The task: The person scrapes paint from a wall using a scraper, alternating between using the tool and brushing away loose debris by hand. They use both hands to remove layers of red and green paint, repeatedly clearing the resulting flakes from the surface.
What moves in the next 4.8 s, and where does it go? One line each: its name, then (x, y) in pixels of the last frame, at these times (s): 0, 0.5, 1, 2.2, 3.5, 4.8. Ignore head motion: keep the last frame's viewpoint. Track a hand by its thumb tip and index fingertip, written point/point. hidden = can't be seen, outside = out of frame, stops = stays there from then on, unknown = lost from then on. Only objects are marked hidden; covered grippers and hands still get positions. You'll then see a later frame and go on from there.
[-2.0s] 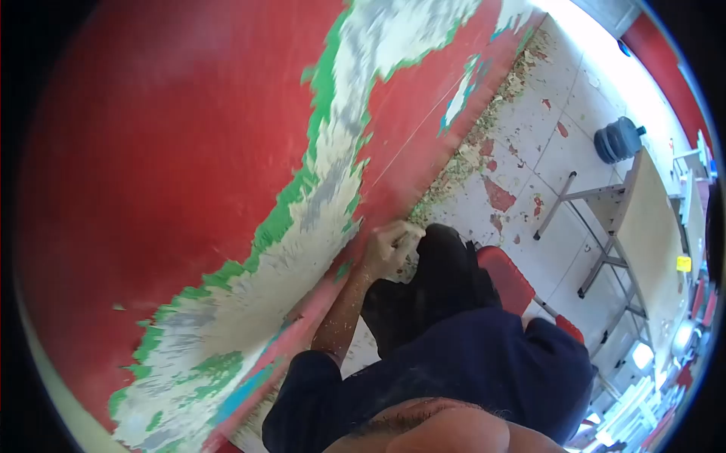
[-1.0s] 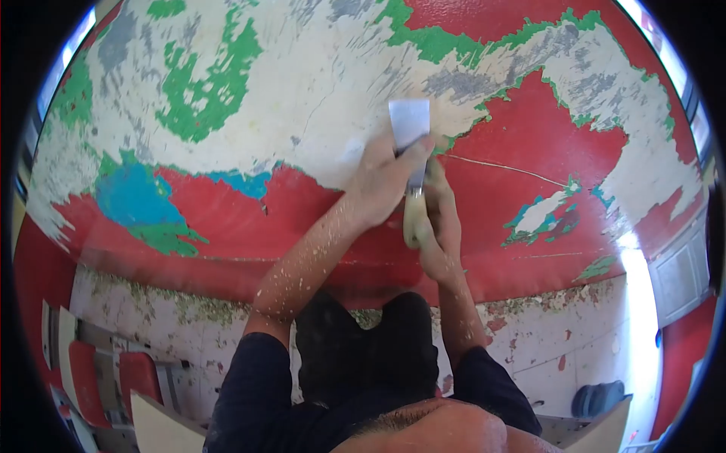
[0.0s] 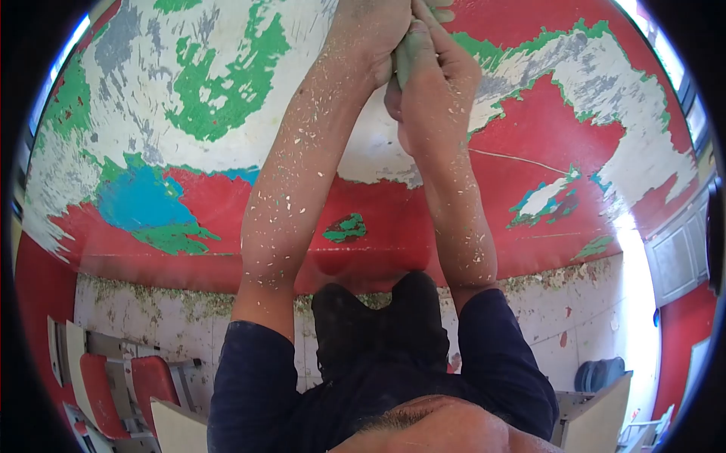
metal paint scraper with pale handle: (406, 45) (425, 46) (421, 32) (393, 39) hidden (449, 239)
left hand: outside/(435, 15) outside/(450, 3) outside outside unknown
right hand: (421, 38)/(408, 13) (417, 92)/(431, 55) (413, 57)/(418, 16) (400, 63)/(391, 38) unknown

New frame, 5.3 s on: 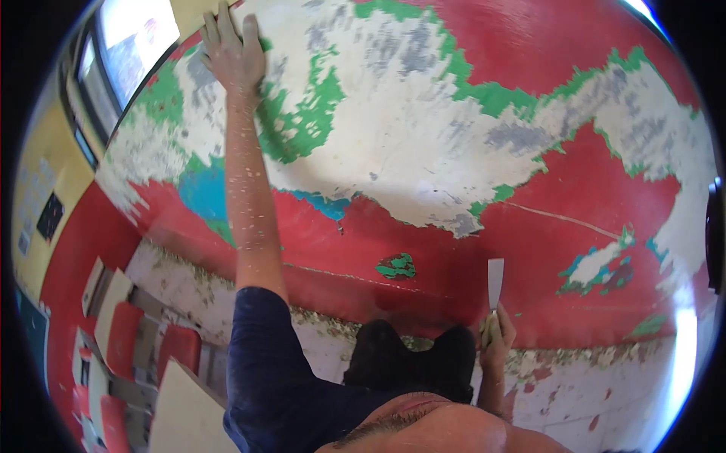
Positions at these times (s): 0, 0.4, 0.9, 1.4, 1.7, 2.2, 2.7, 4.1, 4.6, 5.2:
metal paint scraper with pale handle: (495, 304) (453, 306) (448, 234) (465, 157) (473, 159) (493, 190) (500, 169) (485, 163) (500, 157) (493, 167)
left hand: (261, 19)/(234, 6) (336, 204)/(307, 187) (447, 199)/(472, 214) (465, 119)/(482, 148) (474, 125)/(487, 154) (509, 155)/(515, 185) (498, 140)/(520, 166) (492, 137)/(497, 171) (497, 118)/(509, 153) (489, 131)/(502, 163)
right hand: (495, 316)/(492, 300) (455, 319)/(450, 304) (450, 263)/(462, 231) (468, 189)/(476, 161) (470, 188)/(479, 159) (488, 218)/(500, 189) (497, 215)/(503, 192) (483, 213)/(488, 199) (496, 203)/(499, 195) (492, 211)/(495, 200)

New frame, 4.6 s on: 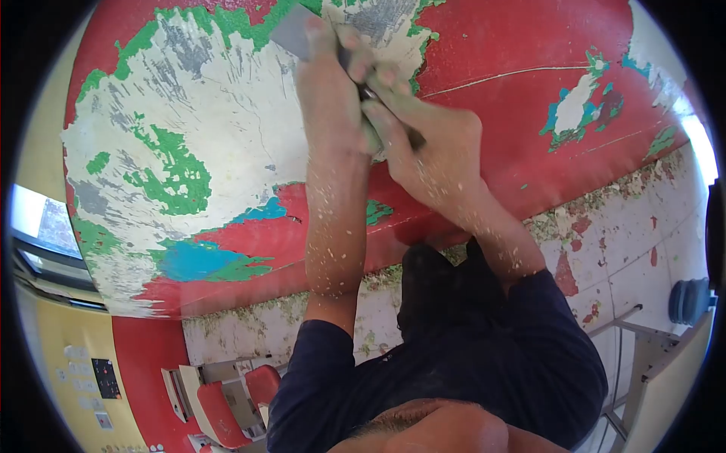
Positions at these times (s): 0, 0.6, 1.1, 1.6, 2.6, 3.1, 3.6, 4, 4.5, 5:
metal paint scraper with pale handle: (346, 68) (351, 83) (278, 85) (223, 80) (221, 112) (220, 116) (219, 83) (233, 115) (234, 93) (226, 88)
left hand: (310, 30)/(356, 54) (315, 49)/(358, 71) (247, 46)/(288, 65) (206, 34)/(225, 56) (223, 53)/(226, 93) (222, 60)/(222, 100) (217, 29)/(225, 67) (231, 55)/(241, 92) (241, 32)/(244, 70) (234, 29)/(236, 67)
right hand: (380, 123)/(379, 110) (387, 131)/(383, 116) (330, 115)/(320, 88) (249, 128)/(243, 119) (238, 167)/(238, 151) (227, 166)/(229, 155) (228, 136)/(228, 131) (242, 160)/(242, 152) (248, 145)/(250, 128) (239, 153)/(244, 128)

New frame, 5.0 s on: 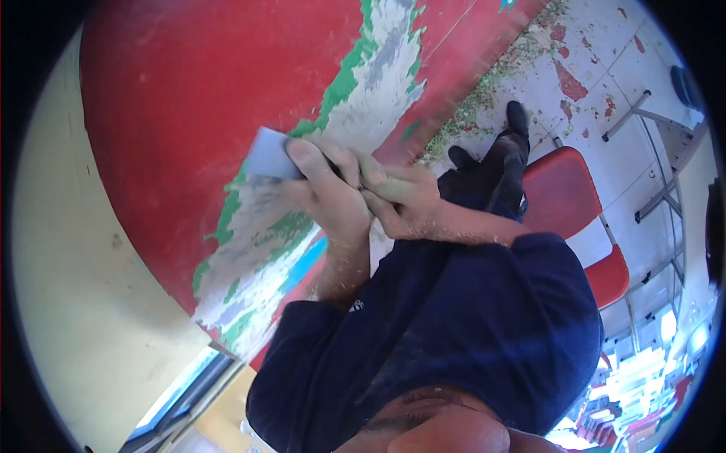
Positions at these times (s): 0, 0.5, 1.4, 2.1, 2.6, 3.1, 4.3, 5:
metal paint scraper with pale handle: (337, 176) (364, 180) (353, 167) (373, 175) (376, 161) (379, 152) (372, 170) (373, 167)
left hand: (306, 141)/(343, 163) (334, 148)/(366, 174) (327, 133)/(359, 159) (346, 138)/(373, 161) (353, 129)/(377, 158) (352, 119)/(379, 145) (344, 133)/(374, 159) (342, 133)/(368, 154)
right hand: (373, 197)/(366, 183) (384, 203)/(383, 197) (379, 194)/(375, 184) (392, 196)/(387, 186) (396, 186)/(391, 173) (400, 179)/(394, 162) (395, 187)/(392, 180) (396, 183)/(389, 168)

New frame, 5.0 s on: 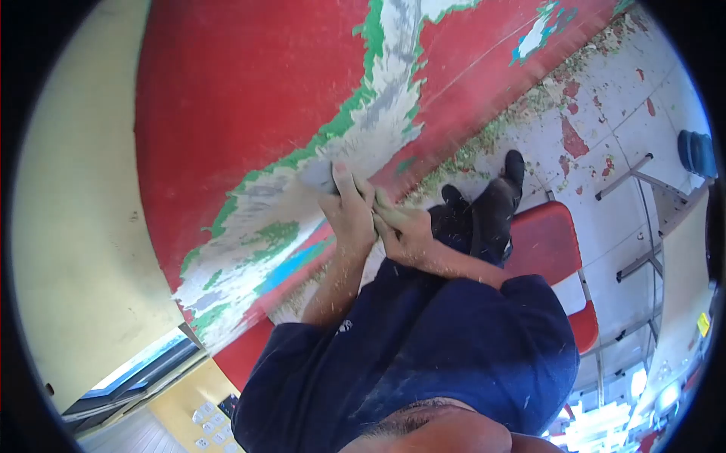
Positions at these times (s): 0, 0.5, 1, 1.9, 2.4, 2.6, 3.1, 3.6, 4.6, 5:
metal paint scraper with pale handle: (357, 197) (355, 193) (357, 194) (455, 143) (321, 226) (277, 246) (281, 256) (267, 250) (272, 252) (299, 241)
left hand: (336, 162)/(355, 184) (333, 156)/(356, 186) (341, 162)/(362, 191) (289, 179)/(266, 163) (263, 241)/(281, 203) (246, 231)/(274, 224) (251, 237)/(276, 248) (238, 236)/(262, 246) (241, 226)/(265, 239) (274, 210)/(294, 225)
right hand: (375, 214)/(371, 200) (374, 215)/(370, 201) (380, 218)/(374, 202) (465, 175)/(455, 118) (379, 237)/(355, 202) (318, 269)/(302, 247) (304, 275)/(306, 273) (294, 266)/(300, 270) (298, 263)/(303, 266) (318, 258)/(325, 262)

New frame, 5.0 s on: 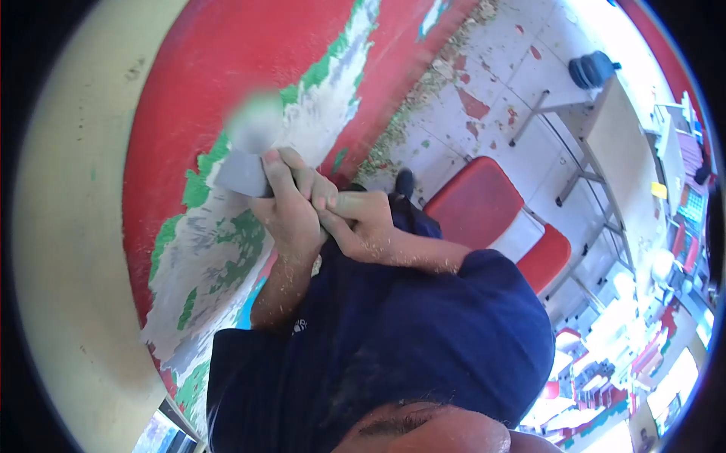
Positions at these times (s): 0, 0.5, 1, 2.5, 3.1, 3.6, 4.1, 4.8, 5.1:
metal paint scraper with pale handle: (297, 193) (295, 209) (268, 198) (295, 175) (288, 169) (305, 152) (323, 156) (333, 138) (340, 137)
left hand: (270, 153)/(295, 164) (266, 165)/(288, 175) (250, 159)/(265, 164) (270, 133)/(302, 151) (267, 124)/(299, 143) (285, 107)/(316, 128) (299, 101)/(325, 130) (312, 90)/(337, 115) (319, 92)/(344, 117)
right hand: (319, 216)/(327, 219) (316, 228)/(318, 227) (306, 214)/(309, 216) (321, 200)/(323, 201) (316, 199)/(316, 194) (327, 185)/(329, 182) (336, 180)/(339, 181) (347, 165)/(352, 166) (352, 164)/(358, 166)

